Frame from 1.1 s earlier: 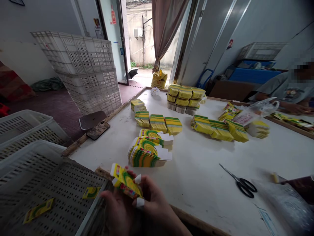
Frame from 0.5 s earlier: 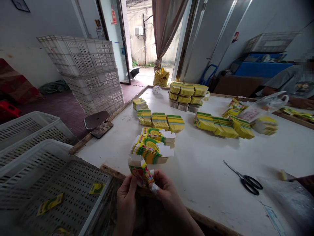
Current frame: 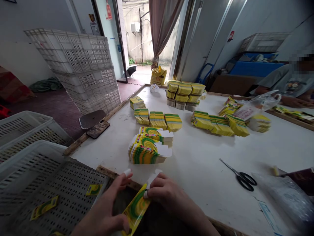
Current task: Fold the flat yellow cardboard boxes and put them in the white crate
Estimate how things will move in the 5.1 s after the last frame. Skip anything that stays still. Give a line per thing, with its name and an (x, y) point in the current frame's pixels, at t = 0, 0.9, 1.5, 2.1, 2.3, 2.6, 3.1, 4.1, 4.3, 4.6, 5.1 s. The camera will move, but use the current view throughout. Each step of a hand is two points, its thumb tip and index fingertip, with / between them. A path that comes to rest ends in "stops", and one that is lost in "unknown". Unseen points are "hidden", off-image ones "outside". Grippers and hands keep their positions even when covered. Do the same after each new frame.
yellow cardboard box: (136, 208) (148, 188) (150, 184) (143, 178) (148, 182) (152, 186) (148, 182) (119, 183) (92, 184) hidden hidden
yellow cardboard box: (149, 145) (149, 145) (149, 145) (149, 145) (149, 145) (149, 145) (149, 145) (149, 145) (149, 143) (146, 149) (127, 183)
left hand: (132, 221)/(132, 173) (148, 195)/(142, 176) (142, 186)/(148, 176) (145, 184)/(134, 166) (146, 188)/(142, 171) (146, 192)/(146, 184) (147, 189)/(142, 170) (121, 191)/(115, 174) (100, 188)/(91, 174) (132, 188)/(125, 169) (105, 191)/(129, 172)
right hand: (150, 194)/(143, 202) (158, 176)/(149, 181) (154, 184)/(157, 185) (153, 185)/(152, 186) (157, 178)/(152, 177) (150, 192)/(145, 182) (154, 186)/(146, 169) (147, 170)/(149, 152) (157, 152)/(155, 142) (155, 159)/(153, 148) (133, 205)/(137, 181)

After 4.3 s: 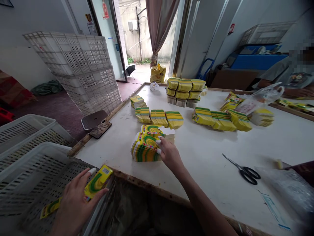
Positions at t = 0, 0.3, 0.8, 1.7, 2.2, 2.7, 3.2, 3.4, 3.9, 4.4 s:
yellow cardboard box: (151, 141) (148, 146) (131, 179) (150, 183) (149, 177) (153, 181) (149, 183) (151, 184) (155, 184) (153, 180)
left hand: (106, 185)/(96, 172) (136, 184)/(128, 166) (111, 188)/(133, 169) (152, 193)/(144, 173) (150, 186)/(141, 170) (148, 184)/(150, 174) (153, 190)/(142, 171) (154, 189)/(145, 175) (155, 191)/(150, 175) (150, 188)/(145, 172)
right hand: (160, 149)/(157, 139) (157, 156)/(155, 145) (138, 200)/(141, 178) (162, 171)/(161, 165) (159, 171)/(156, 174) (159, 179)/(159, 179) (165, 177)/(159, 180) (158, 175)/(154, 173) (156, 181)/(151, 174) (160, 180)/(154, 165)

